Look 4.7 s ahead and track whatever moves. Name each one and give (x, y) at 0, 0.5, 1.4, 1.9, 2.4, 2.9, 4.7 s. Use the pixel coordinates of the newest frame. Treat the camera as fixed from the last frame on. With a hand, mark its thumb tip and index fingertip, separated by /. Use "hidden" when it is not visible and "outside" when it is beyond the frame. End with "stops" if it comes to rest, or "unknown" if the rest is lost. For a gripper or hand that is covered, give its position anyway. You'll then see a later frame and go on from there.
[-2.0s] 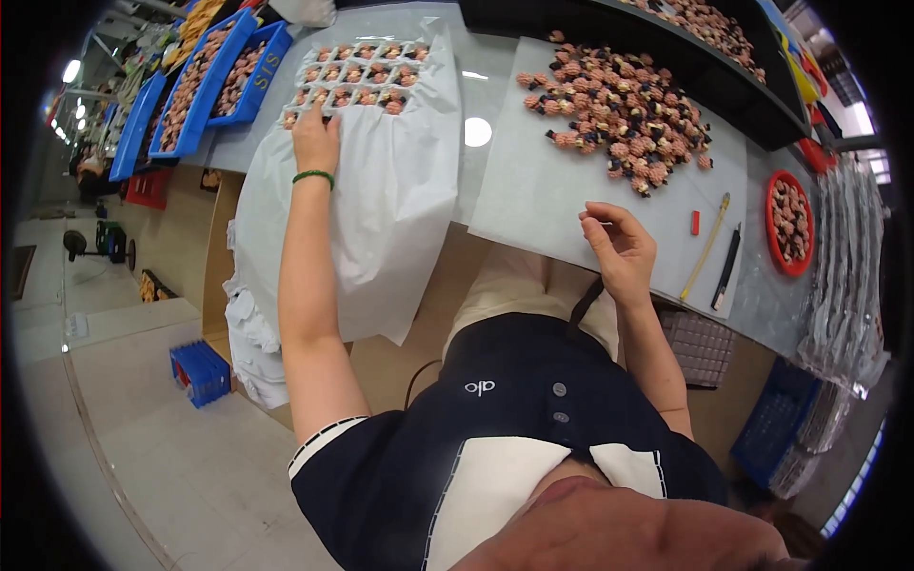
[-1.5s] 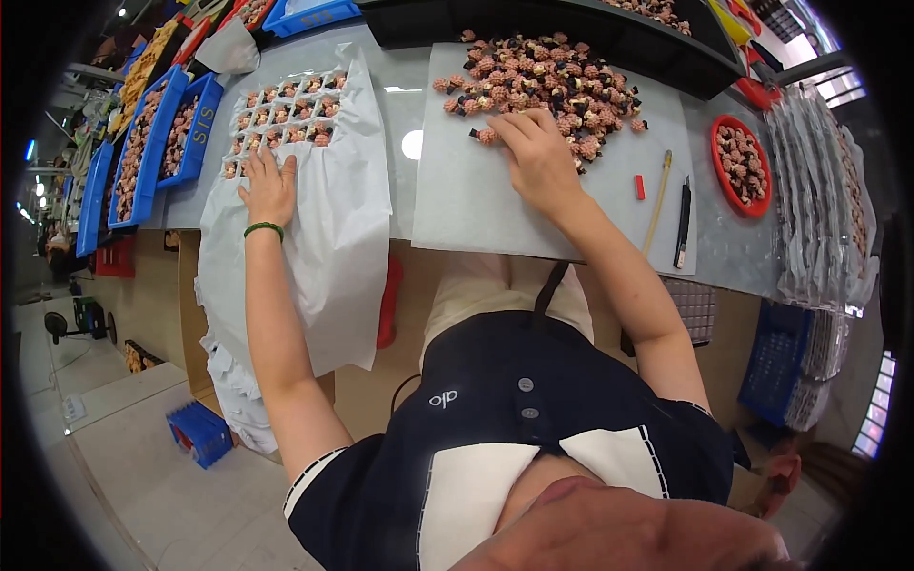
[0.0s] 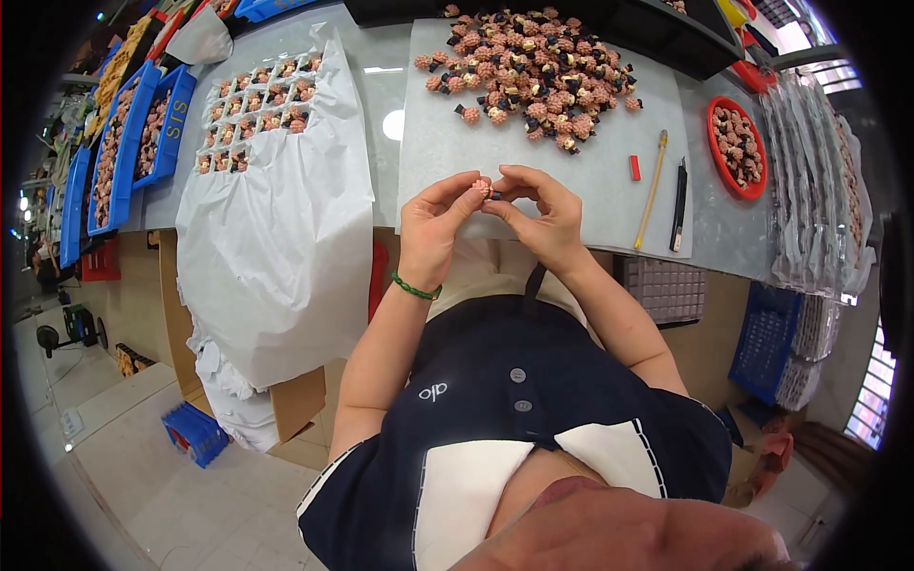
pink and black figurine: (486, 188) (505, 195) (561, 196) (548, 179) (531, 184) (527, 185) hidden
black craft knife: (680, 204) (680, 204) (680, 204) (641, 162) (593, 171) (591, 174) (588, 177)
left hand: (477, 193)/(479, 174) (498, 204)/(497, 181) (561, 194)/(559, 177) (539, 173)/(542, 164) (517, 176)/(533, 166) (519, 176)/(532, 167) unknown
right hand: (495, 204)/(503, 167) (520, 186)/(519, 169) (698, 180)/(706, 167) (657, 172)/(655, 153) (554, 193)/(552, 178) (550, 193)/(548, 179) (542, 196)/(544, 184)

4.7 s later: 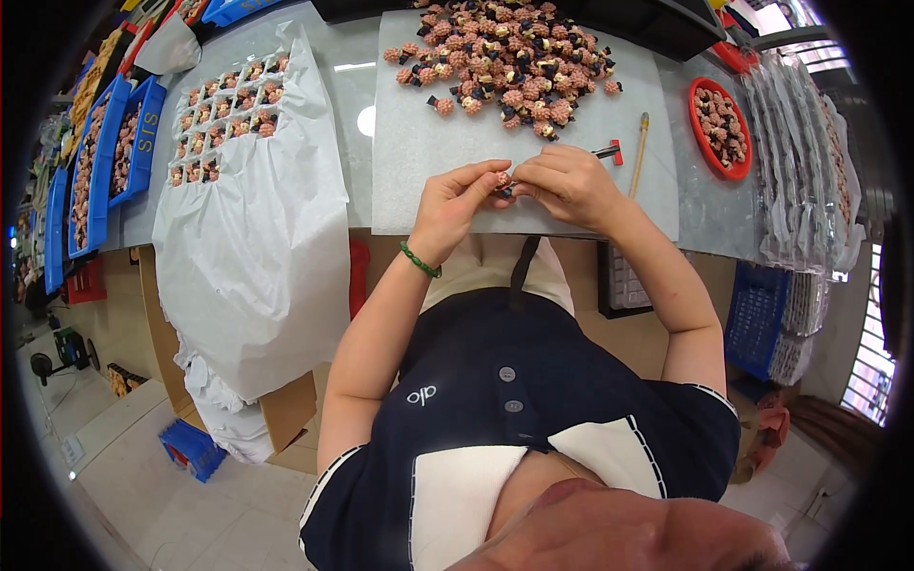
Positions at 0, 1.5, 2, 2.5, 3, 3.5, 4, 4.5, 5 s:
pink and black figurine: hidden (504, 184) (502, 185) (514, 184) hidden hidden hidden hidden (527, 190)
black craft knife: (570, 166) (571, 167) (627, 161) (669, 158) (676, 184) (676, 184) (676, 184) (676, 184) (688, 185)
right hand: (521, 191)/(523, 178) (525, 190)/(525, 178) (632, 136)/(630, 114) (670, 148)/(676, 133) (603, 363)/(598, 355) (619, 370)/(607, 361) (601, 372)/(593, 366) (637, 368)/(629, 362) (703, 175)/(710, 159)

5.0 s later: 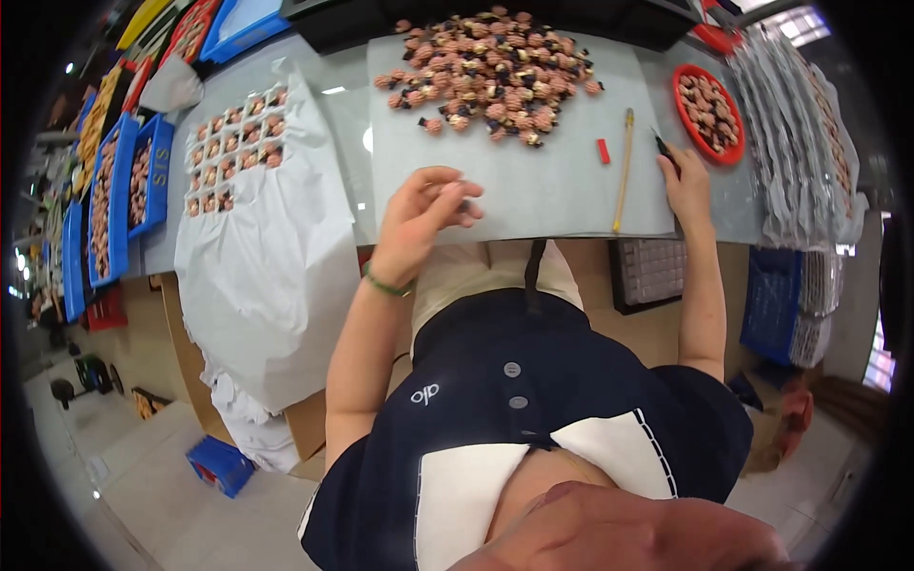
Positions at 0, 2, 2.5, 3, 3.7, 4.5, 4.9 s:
pink and black figurine: (466, 206) hidden (442, 182) (442, 184) (440, 184) (467, 177) (459, 182)
pink and black figurine: (530, 138) (530, 138) (530, 138) (530, 138) (530, 138) (530, 138) (489, 183)
black craft knife: (671, 168) (552, 180) (551, 181) (549, 182) (558, 177) (649, 155) (649, 155)
right hand: (660, 159)/(667, 142) (466, 191)/(467, 178) (466, 191)/(465, 177) (465, 192)/(465, 179) (485, 175)/(480, 157) (534, 138)/(536, 123) (487, 186)/(487, 172)

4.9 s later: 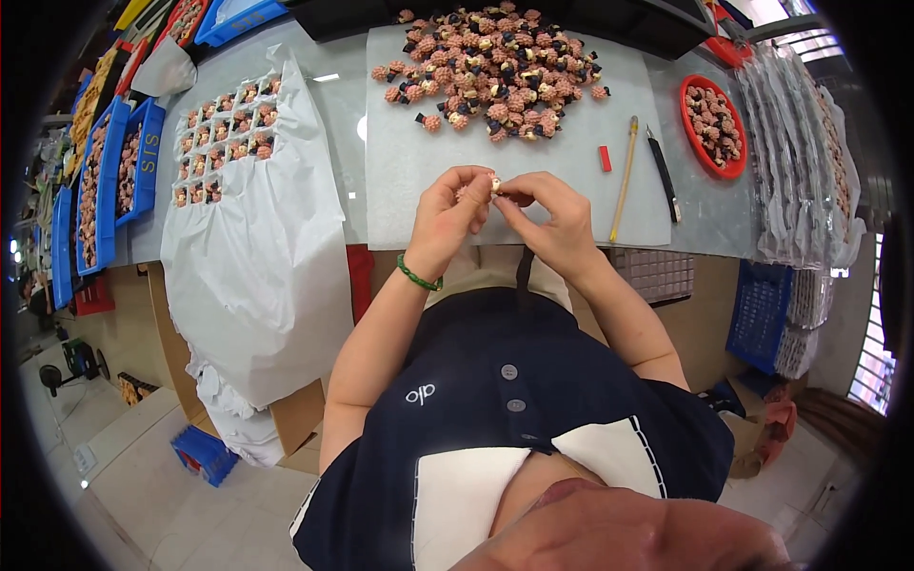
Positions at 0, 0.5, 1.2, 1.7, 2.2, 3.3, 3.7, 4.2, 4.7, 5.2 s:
pink and black figurine: (476, 196) (464, 202) hidden hidden hidden (235, 187) stops
pink and black figurine: (494, 187) (492, 198) (461, 202) (207, 190) hidden (236, 180) stops
pink and black figurine: (497, 131) (497, 131) (497, 131) (497, 131) (496, 124) (461, 190) (449, 191) (447, 194) stops
pink and black figurine: hidden hidden hidden hidden hidden (489, 129) (489, 129) (493, 144) (481, 189) (480, 190)
left hand: (479, 180)/(487, 174) (482, 200)/(483, 180) (447, 220)/(446, 181) (204, 198)/(185, 185) unknown
right hand: (506, 201)/(507, 185) (506, 208)/(520, 171) (460, 208)/(455, 196) (427, 223)/(423, 213) (507, 133)/(505, 119) (472, 204)/(479, 171) (473, 186)/(476, 167) (490, 152)/(494, 131) (490, 202)/(496, 172) (497, 203)/(502, 173)

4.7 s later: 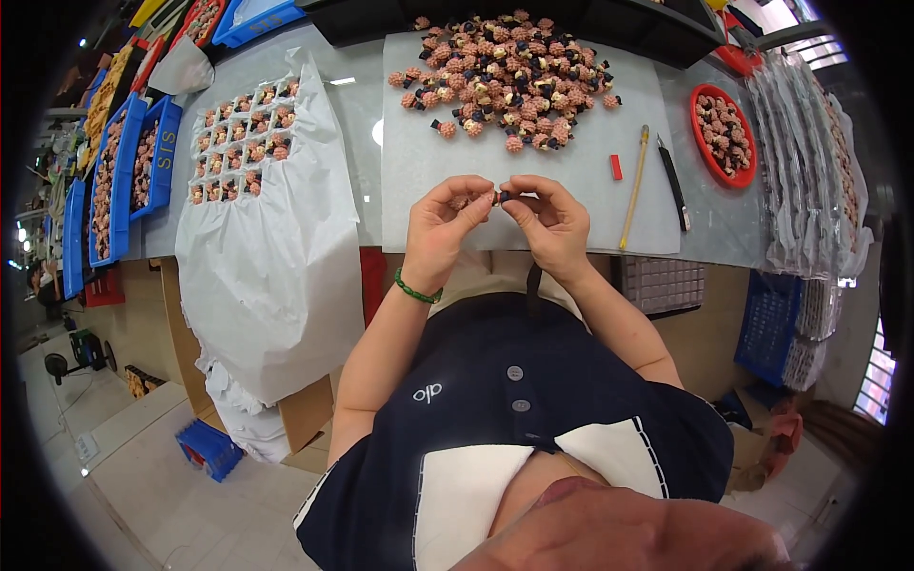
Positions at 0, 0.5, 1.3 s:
left hand: (484, 199)/(489, 186) (492, 205)/(489, 176) (512, 198)/(517, 185)
right hand: (509, 208)/(515, 179) (515, 209)/(520, 180) (722, 122)/(727, 120)

